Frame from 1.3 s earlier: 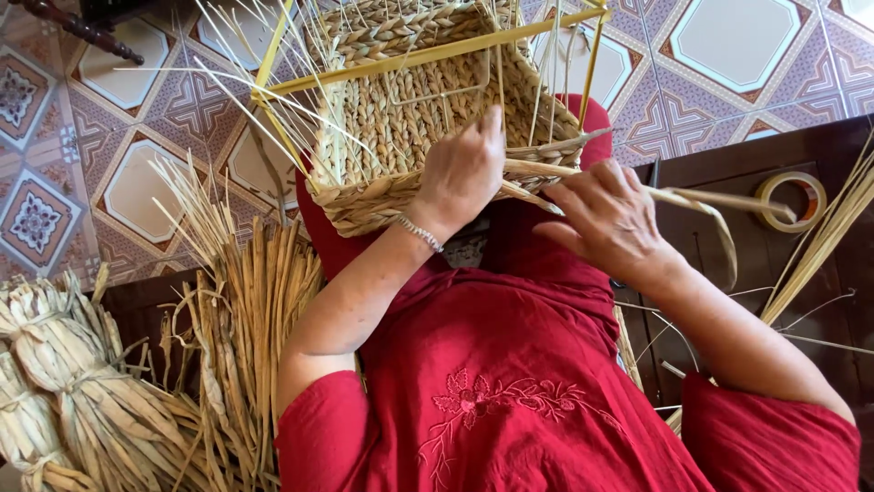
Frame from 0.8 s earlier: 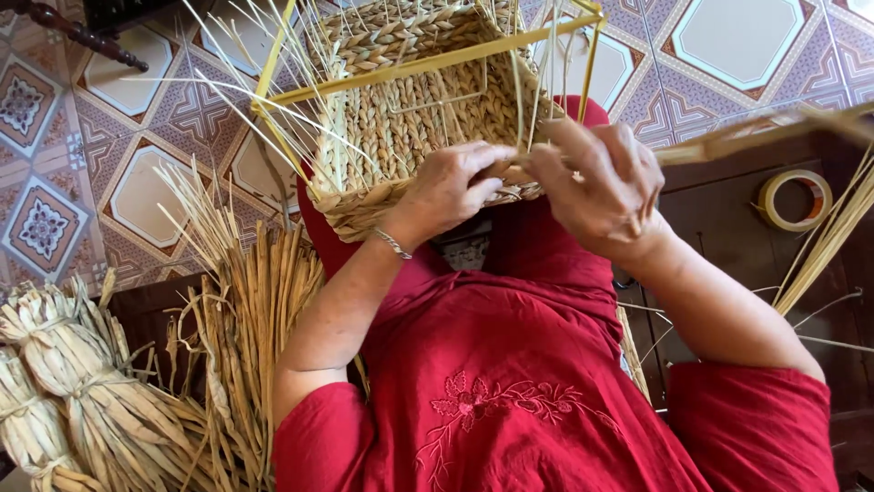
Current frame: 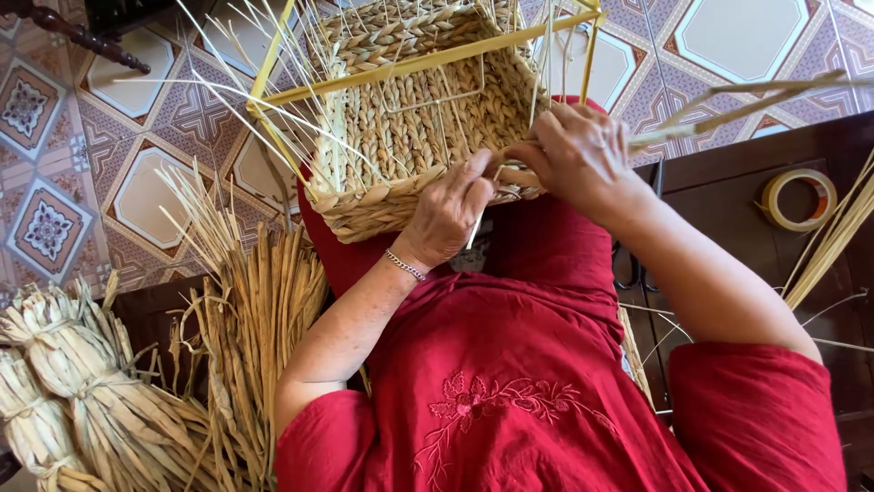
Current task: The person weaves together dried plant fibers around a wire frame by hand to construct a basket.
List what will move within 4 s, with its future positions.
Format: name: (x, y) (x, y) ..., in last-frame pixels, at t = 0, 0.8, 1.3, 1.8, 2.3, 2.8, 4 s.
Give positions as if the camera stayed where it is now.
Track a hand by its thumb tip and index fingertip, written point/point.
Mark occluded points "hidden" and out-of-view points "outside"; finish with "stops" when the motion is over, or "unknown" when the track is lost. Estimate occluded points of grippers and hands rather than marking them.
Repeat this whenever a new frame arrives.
woven basket on wire frame: (417, 112) (413, 120) (379, 157) (408, 149) (403, 150) (383, 155) (417, 122)
dried plant fiber strand: hidden hidden hidden (231, 311) (239, 284) (379, 265) (644, 209)
left hand: (488, 177)/(478, 192) (489, 143)/(484, 122) (412, 219)/(406, 205) (235, 300)/(240, 297) (243, 281)/(240, 278) (368, 278)/(357, 276) (484, 192)/(478, 191)
right hand: (501, 157)/(544, 143) (660, 156)/(689, 119) (524, 178)/(543, 168) (547, 165)/(558, 167) (557, 168)/(564, 159) (466, 218)/(462, 208) (523, 171)/(538, 166)

